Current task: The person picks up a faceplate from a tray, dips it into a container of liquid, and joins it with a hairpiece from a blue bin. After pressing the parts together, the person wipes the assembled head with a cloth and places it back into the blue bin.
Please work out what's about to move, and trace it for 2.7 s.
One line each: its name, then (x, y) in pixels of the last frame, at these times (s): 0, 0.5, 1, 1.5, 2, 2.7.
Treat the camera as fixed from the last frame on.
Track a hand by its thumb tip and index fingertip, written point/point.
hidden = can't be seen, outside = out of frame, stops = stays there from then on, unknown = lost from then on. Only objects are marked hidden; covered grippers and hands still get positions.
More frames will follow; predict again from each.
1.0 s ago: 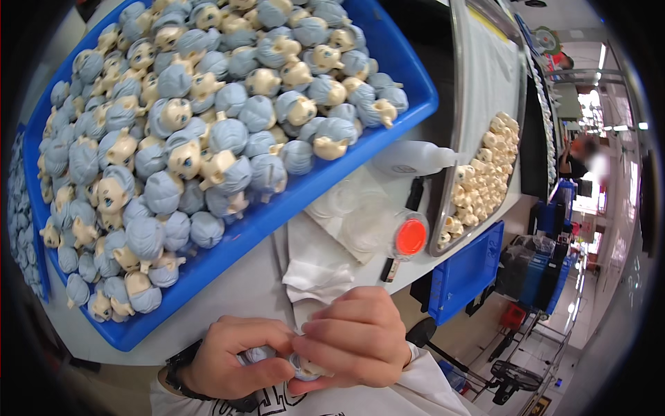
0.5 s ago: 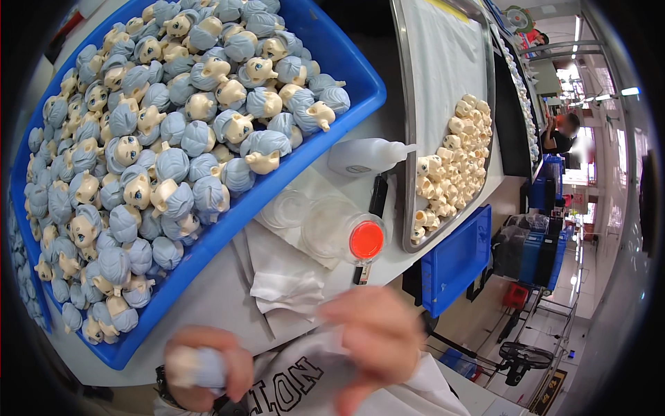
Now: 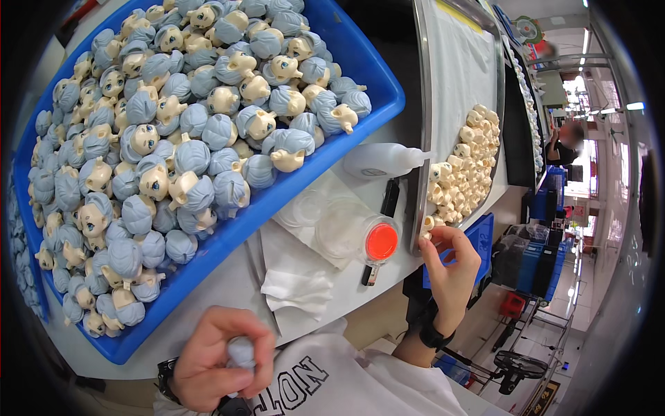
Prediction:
cream doll faceplate: (426, 236) (332, 373) (313, 360) (397, 244) (399, 251) (288, 358)
light blue doll hairpiece: (241, 352) (276, 354) (280, 351) (244, 332) (257, 339) (272, 354)
light blue doll hairpiece: (244, 364) (247, 363) (237, 362) (223, 346) (228, 348) (226, 352)
left hand: (246, 376)/(255, 330) (266, 364)/(300, 331) (267, 362)/(285, 317) (229, 345)/(247, 298) (240, 347)/(263, 306) (268, 370)/(273, 333)
right hand: (428, 240)/(437, 232) (338, 370)/(350, 355) (307, 350)/(322, 346) (392, 263)/(410, 232) (393, 266)/(413, 240) (287, 366)/(295, 349)

